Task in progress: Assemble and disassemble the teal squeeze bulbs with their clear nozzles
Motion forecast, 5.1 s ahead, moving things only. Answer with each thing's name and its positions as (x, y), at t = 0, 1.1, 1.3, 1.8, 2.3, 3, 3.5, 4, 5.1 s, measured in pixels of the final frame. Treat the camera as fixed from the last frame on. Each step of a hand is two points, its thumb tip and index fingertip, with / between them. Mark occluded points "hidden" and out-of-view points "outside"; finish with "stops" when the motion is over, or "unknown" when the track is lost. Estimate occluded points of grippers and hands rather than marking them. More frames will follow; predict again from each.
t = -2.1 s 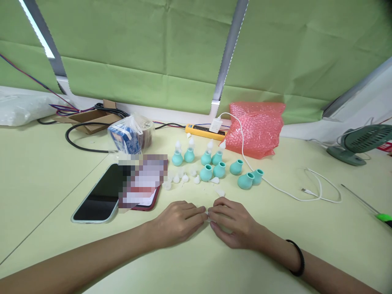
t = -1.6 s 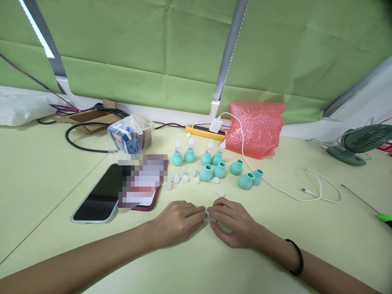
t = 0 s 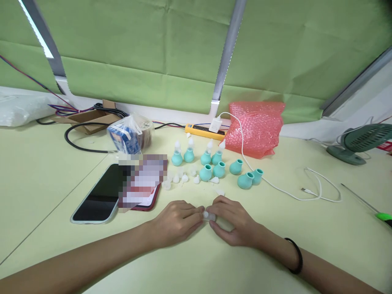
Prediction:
teal squeeze bulb: (245, 180) (245, 180) (245, 180) (240, 186) (235, 191) (231, 211) (226, 210) (225, 214) (226, 219)
clear plastic nozzle connector: (209, 216) (209, 216) (209, 216) (209, 216) (209, 216) (212, 217) (211, 211) (206, 208) (209, 220)
left hand: (205, 221)/(208, 218) (204, 222)/(208, 216) (202, 222)/(208, 216) (201, 222)/(208, 216) (200, 222)/(208, 215) (201, 224)/(208, 218) (197, 217)/(209, 207) (199, 216)/(210, 203) (202, 226)/(215, 213)
right hand: (214, 222)/(206, 214) (214, 220)/(208, 216) (221, 206)/(215, 200) (223, 189)/(224, 176) (231, 193)/(228, 185) (231, 195)/(222, 206) (224, 203)/(220, 204) (219, 221)/(216, 207) (213, 230)/(210, 220)

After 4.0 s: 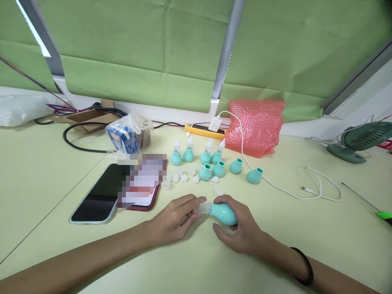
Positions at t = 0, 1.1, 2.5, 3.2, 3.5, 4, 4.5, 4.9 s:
teal squeeze bulb: (224, 214) (225, 219) (217, 233) (219, 229) (224, 228) (227, 223) (227, 222) (237, 208)
clear plastic nozzle connector: (205, 208) (208, 221) (213, 216) (210, 215) (213, 213) (212, 212) (212, 211) (223, 197)
white nozzle tip: hidden hidden hidden (205, 204) (207, 201) (205, 205) (205, 205) (213, 190)
left hand: (198, 216)/(209, 203) (201, 227)/(214, 213) (197, 197)/(204, 190) (206, 202)/(206, 195) (208, 200)/(206, 191) (205, 202)/(204, 197) (205, 203)/(203, 200) (204, 197)/(207, 185)
right hand: (218, 221)/(216, 207) (212, 230)/(209, 220) (212, 227)/(215, 230) (209, 226)/(216, 229) (214, 223)/(219, 231) (215, 221)/(225, 231) (216, 221)/(225, 231) (225, 207)/(223, 204)

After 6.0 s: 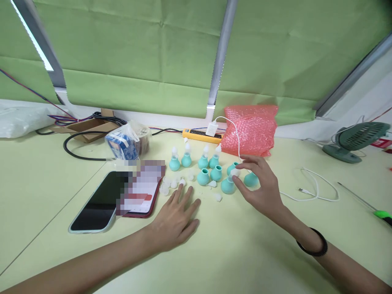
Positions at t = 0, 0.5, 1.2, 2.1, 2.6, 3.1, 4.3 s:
clear plastic nozzle connector: (165, 190) (165, 190) (165, 190) (165, 190) (173, 191) (181, 192) (197, 221)
left hand: (196, 220)/(201, 201) (197, 221)/(199, 206) (189, 212)/(199, 212) (195, 211)/(196, 209) (171, 188)/(168, 191) (173, 195)/(175, 193) (202, 228)/(200, 219)
right hand: (236, 176)/(237, 170) (214, 214)/(207, 206) (207, 220)/(200, 207) (208, 224)/(203, 224) (209, 222)/(205, 224) (209, 220)/(205, 222) (206, 219)/(201, 217)

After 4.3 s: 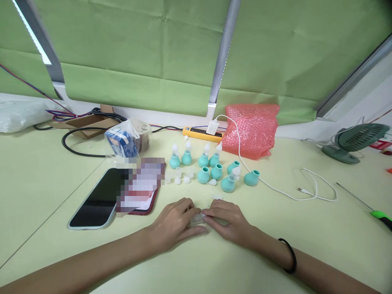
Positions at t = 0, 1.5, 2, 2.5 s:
left hand: (203, 226)/(201, 217) (201, 226)/(205, 217) (201, 226)/(203, 223) (202, 226)/(205, 223)
right hand: (207, 217)/(202, 215) (207, 226)/(201, 223) (209, 227)/(199, 218) (209, 227)/(199, 224)

